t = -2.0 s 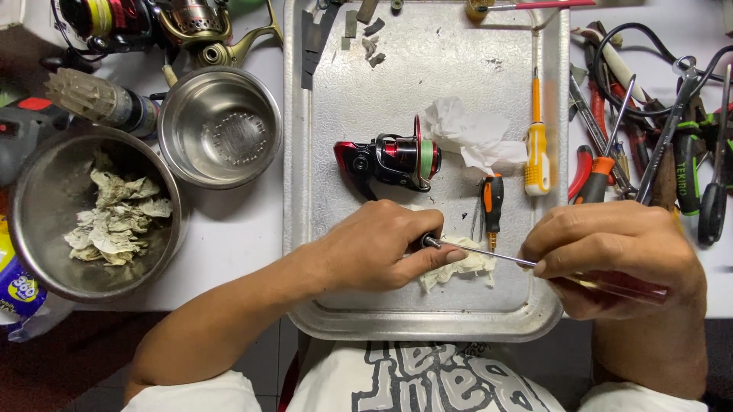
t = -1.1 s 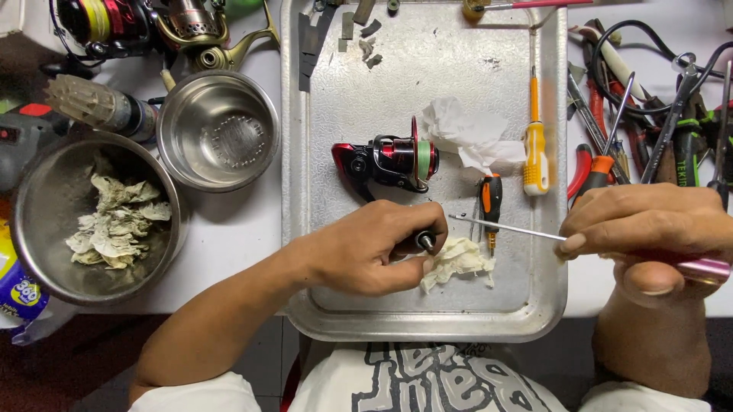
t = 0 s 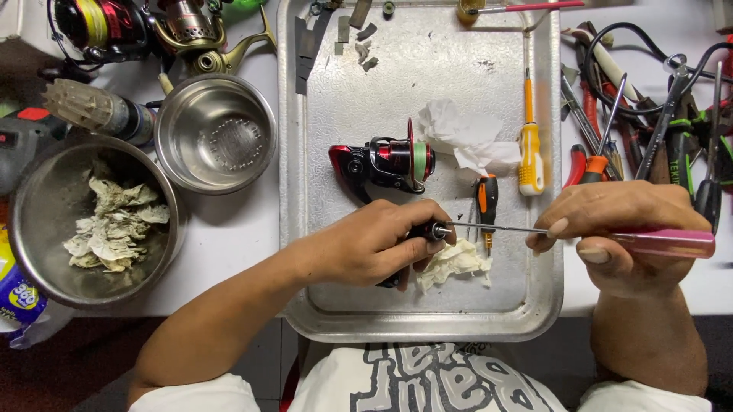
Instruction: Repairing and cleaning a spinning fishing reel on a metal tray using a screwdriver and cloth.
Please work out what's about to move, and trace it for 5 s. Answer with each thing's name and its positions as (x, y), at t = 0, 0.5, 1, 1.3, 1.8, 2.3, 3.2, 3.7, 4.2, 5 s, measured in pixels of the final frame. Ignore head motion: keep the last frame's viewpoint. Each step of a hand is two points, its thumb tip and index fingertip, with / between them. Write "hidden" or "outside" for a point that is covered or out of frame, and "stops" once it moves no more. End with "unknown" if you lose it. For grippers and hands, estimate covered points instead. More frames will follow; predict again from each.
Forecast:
pink-handled screwdriver: (596, 235) (577, 253) (577, 228) (561, 242) (555, 263) (553, 249) (567, 234) (564, 235) (570, 227) (553, 267)
black reel handle with metal shaft: (429, 231) (430, 231) (429, 231) (425, 223) (427, 234) (428, 238) (435, 238) (429, 226) (437, 244) (429, 214)
left hand: (429, 243)/(441, 248) (427, 242)/(454, 232) (420, 240)/(443, 227) (431, 234)/(438, 219) (426, 245)/(449, 227) (423, 250)/(445, 222) (438, 245)/(451, 223) (441, 228)/(433, 212) (441, 250)/(454, 230) (439, 226)/(445, 196)
right hand: (585, 246)/(558, 226) (556, 270)/(540, 243) (570, 222)/(542, 220) (538, 251)/(525, 235) (518, 280)/(535, 257) (529, 262)/(531, 247) (569, 243)/(546, 237) (560, 248)/(550, 224) (574, 241)/(548, 235) (526, 281)/(537, 251)

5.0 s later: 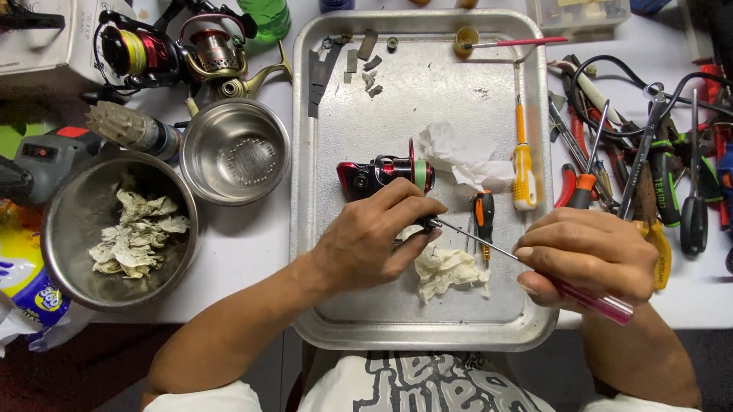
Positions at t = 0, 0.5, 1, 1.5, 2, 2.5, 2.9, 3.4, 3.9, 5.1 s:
pink-handled screwdriver: (539, 268) (550, 235) (555, 227) (557, 247) (544, 251) (539, 192) (494, 194) (493, 183) stops
black reel handle with metal shaft: (427, 222) (421, 229) (422, 227) (429, 258) (431, 254) (423, 237) (410, 250) (406, 234) stops
stained cream cleaning cloth: (450, 271) (450, 271) (450, 271) (450, 271) (450, 271) (450, 271) (450, 271) (449, 244) (458, 245) (458, 234)
left hand: (436, 233)/(441, 206) (432, 229)/(426, 215) (436, 233)/(429, 210) (434, 277)/(446, 259) (436, 271)/(445, 253) (435, 251)/(430, 239) (420, 260)/(414, 237) (434, 244)/(430, 243) (443, 250)/(440, 227) (438, 236)/(436, 231)
right hand: (515, 281)/(525, 253) (547, 228)/(537, 234) (557, 234)/(539, 221) (541, 267)/(527, 244) (531, 273)/(520, 248) (513, 177)/(523, 192) (479, 201)/(501, 185) (471, 213)/(478, 192) (449, 230)/(442, 230) (454, 235)/(443, 212)

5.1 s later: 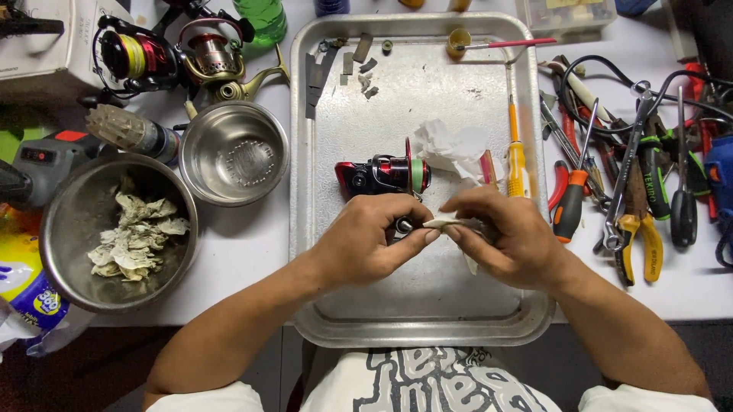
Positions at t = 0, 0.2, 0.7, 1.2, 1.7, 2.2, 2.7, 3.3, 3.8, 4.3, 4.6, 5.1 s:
black reel handle with metal shaft: (401, 227) (397, 216) (401, 230) (409, 240) (405, 237) (418, 235) (399, 232) (368, 239) (397, 244) (404, 241) (417, 259) (417, 260)
stained cream cleaning cloth: (456, 229) (446, 229) (446, 226) (453, 230) (459, 230) (472, 239) (468, 229) (425, 210) (442, 266) (427, 268) (425, 284) (415, 292)
small strip of cream cloth: hidden hidden hidden hidden hidden hidden hidden hidden hidden hidden (478, 224) (452, 256)
left hand: (436, 230)/(435, 226) (433, 230)/(434, 228) (444, 238)/(440, 211) (427, 223)/(432, 225) (432, 227)/(437, 225) (428, 247)/(437, 217) (426, 222)/(436, 222) (354, 190)/(358, 207) (446, 285)/(448, 235) (437, 254)/(437, 250) (433, 274)/(431, 267) (445, 269)/(448, 260)
right hand: (452, 230)/(441, 208) (452, 233)/(437, 228) (450, 222)/(438, 219) (446, 225)/(439, 218) (450, 222)/(442, 217) (447, 232)/(447, 227) (469, 238)/(451, 198) (487, 221)/(473, 202) (478, 274)/(462, 267) (469, 245)/(464, 234) (508, 196)/(506, 185) (459, 252)/(449, 249)

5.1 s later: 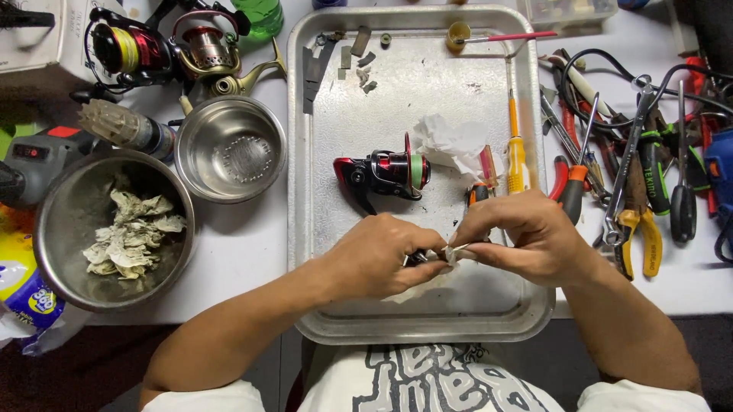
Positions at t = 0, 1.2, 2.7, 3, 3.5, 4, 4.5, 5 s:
pink-handled screwdriver: (491, 181) (491, 181) (491, 181) (491, 181) (491, 181) (491, 181) (502, 201) (584, 189)
black reel handle with metal shaft: (417, 256) (394, 225) (399, 236) (395, 231) (394, 235) (388, 229) (374, 217) (376, 211)
small strip of cream cloth: (452, 253) (444, 224) (444, 222) (440, 220) (444, 228) (444, 224) (436, 212) (437, 207)
left hand: (446, 266)/(448, 256) (446, 224)/(450, 224) (435, 220)/(435, 222) (430, 217)/(429, 222) (436, 226)/(436, 234) (436, 228)/(435, 226) (422, 218)/(427, 219) (423, 213)/(427, 212)
right hand: (459, 248)/(449, 246) (459, 223)/(450, 213) (441, 231)/(437, 216) (450, 221)/(441, 220) (452, 221)/(446, 218) (495, 166)/(505, 151) (477, 170)/(504, 171) (634, 162)/(647, 146)

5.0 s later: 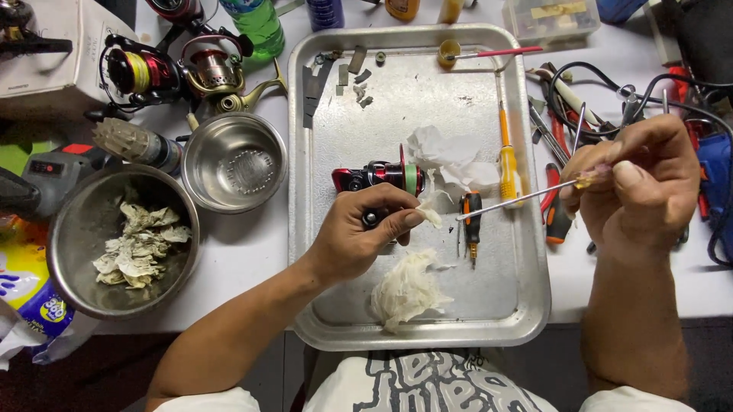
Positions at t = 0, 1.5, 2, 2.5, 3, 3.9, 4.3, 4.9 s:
pink-handled screwdriver: (555, 189) (521, 190) (527, 185) (518, 189) (513, 198) (528, 245) (533, 246) (530, 233)
black reel handle with metal shaft: (372, 217) (371, 237) (369, 235) (378, 240) (369, 226) (389, 246) (387, 230) (395, 246)
small strip of cream cloth: (429, 213) (428, 211) (427, 204) (428, 208) (424, 209) (445, 229) (442, 237) (452, 234)
left hand: (416, 219)/(421, 218) (418, 224)/(420, 212) (415, 221)/(418, 209) (419, 223)/(419, 212) (409, 216)/(419, 221) (433, 230)/(436, 240) (432, 224)/(435, 249) (435, 235)/(440, 240)
right hand: (614, 167)/(625, 152) (581, 166)/(570, 164) (590, 159)/(576, 159) (571, 164)/(554, 167) (467, 249)/(462, 178) (441, 247)/(441, 219) (443, 245)/(448, 243) (451, 240)/(452, 237)

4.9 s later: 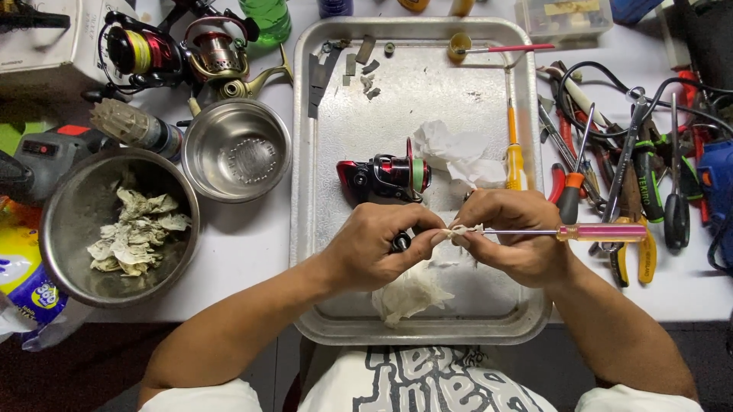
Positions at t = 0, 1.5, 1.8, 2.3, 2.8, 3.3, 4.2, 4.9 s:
pink-handled screwdriver: (546, 232) (532, 269) (531, 270) (521, 285) (531, 273) (536, 247) (533, 263) (516, 280)
black reel handle with metal shaft: (401, 241) (422, 244) (425, 246) (428, 250) (415, 240) (409, 227) (419, 237) (417, 243)
small strip of cream cloth: (460, 231) (436, 250) (436, 253) (438, 247) (427, 228) (415, 209) (426, 223) (425, 243)
left hand: (442, 231)/(448, 236) (427, 257)/(441, 218) (426, 275)/(446, 222) (453, 259)/(448, 212) (444, 238)/(446, 204) (421, 248)/(440, 207) (426, 250)/(446, 206) (422, 260)/(452, 212)
right hand: (459, 236)/(460, 234) (441, 247)/(440, 248) (442, 247)/(442, 250) (447, 261)/(442, 248) (458, 261)/(460, 252) (486, 244)/(471, 225) (488, 255)/(462, 245) (477, 268)/(451, 258)

